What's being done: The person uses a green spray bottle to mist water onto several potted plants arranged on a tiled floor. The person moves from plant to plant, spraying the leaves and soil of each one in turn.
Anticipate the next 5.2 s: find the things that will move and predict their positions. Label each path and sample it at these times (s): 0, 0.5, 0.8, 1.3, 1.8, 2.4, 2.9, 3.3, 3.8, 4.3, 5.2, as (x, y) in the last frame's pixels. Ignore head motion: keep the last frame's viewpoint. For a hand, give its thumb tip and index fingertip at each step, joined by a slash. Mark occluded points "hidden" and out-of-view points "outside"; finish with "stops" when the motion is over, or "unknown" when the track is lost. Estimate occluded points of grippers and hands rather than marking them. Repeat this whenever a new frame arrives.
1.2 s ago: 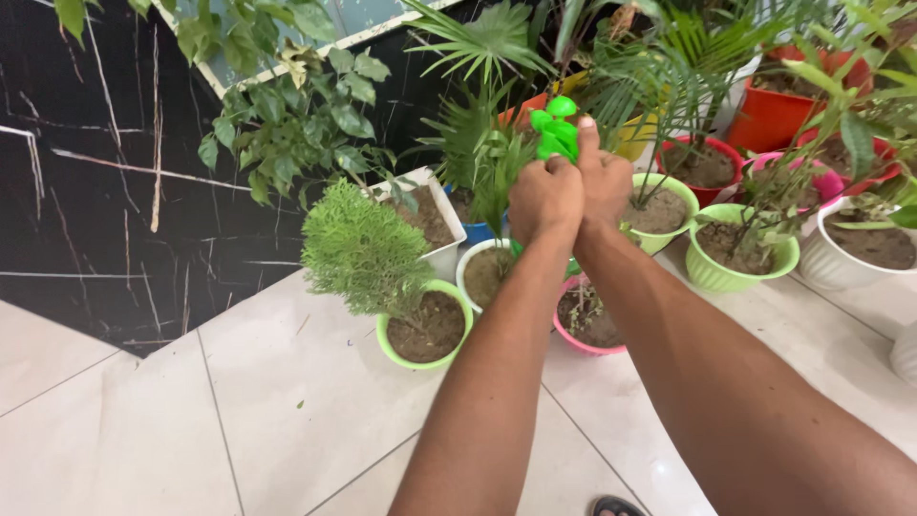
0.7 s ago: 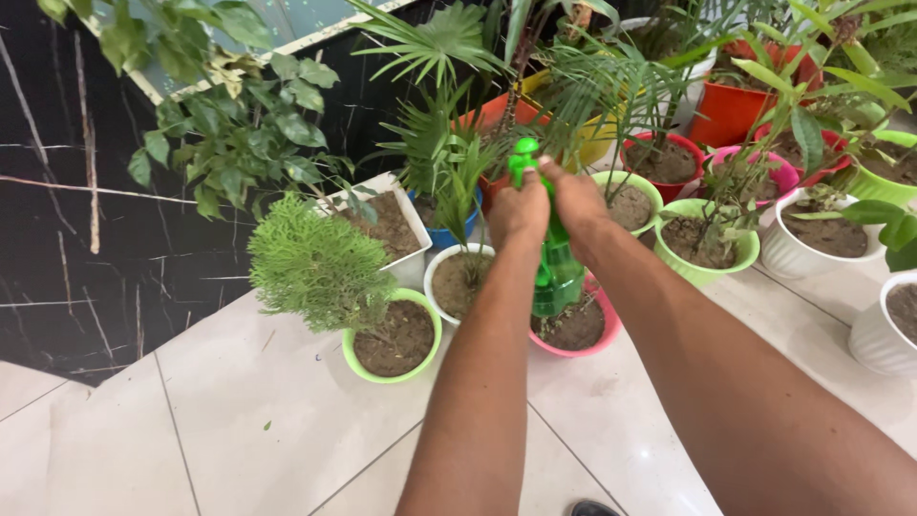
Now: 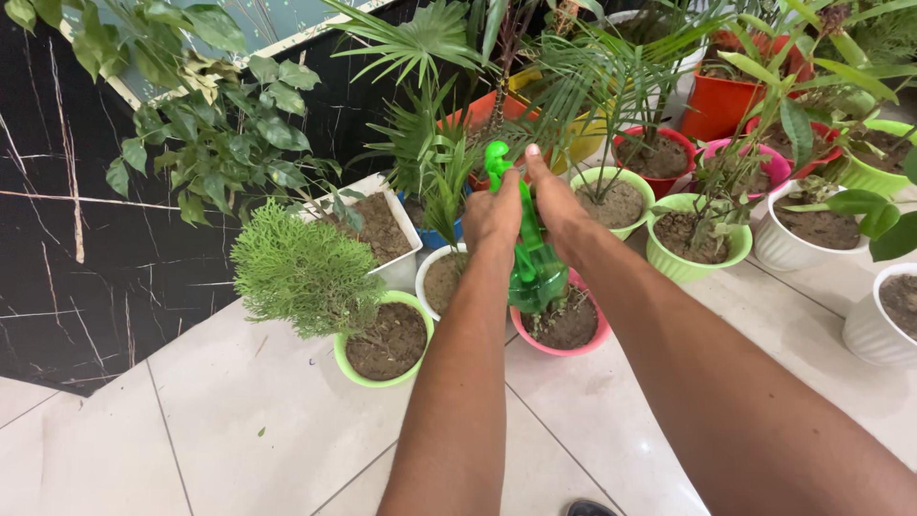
right hand: (535, 150)/(509, 182) (536, 150)/(517, 183) (529, 153)/(517, 179) (529, 169)/(530, 185) (530, 166)/(549, 187) (536, 155)/(522, 190) (525, 171)/(533, 191) (534, 160)/(516, 197) (528, 171)/(527, 192) (532, 166)/(522, 196) (529, 166)/(521, 196)

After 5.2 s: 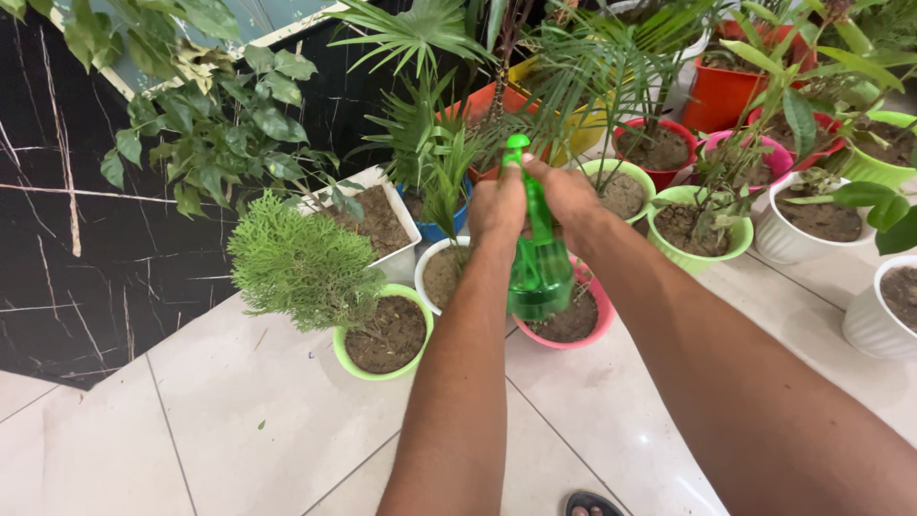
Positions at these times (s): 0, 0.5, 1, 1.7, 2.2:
green spray bottle: (534, 235) (554, 245) (598, 245) (633, 253) (622, 245)
left hand: (516, 160)/(519, 201) (535, 163)/(526, 193) (576, 160)/(568, 189) (613, 165)/(602, 196) (601, 159)/(596, 192)
right hand: (530, 156)/(521, 186) (557, 161)/(547, 183) (609, 167)/(608, 183) (643, 164)/(640, 192) (632, 165)/(634, 187)

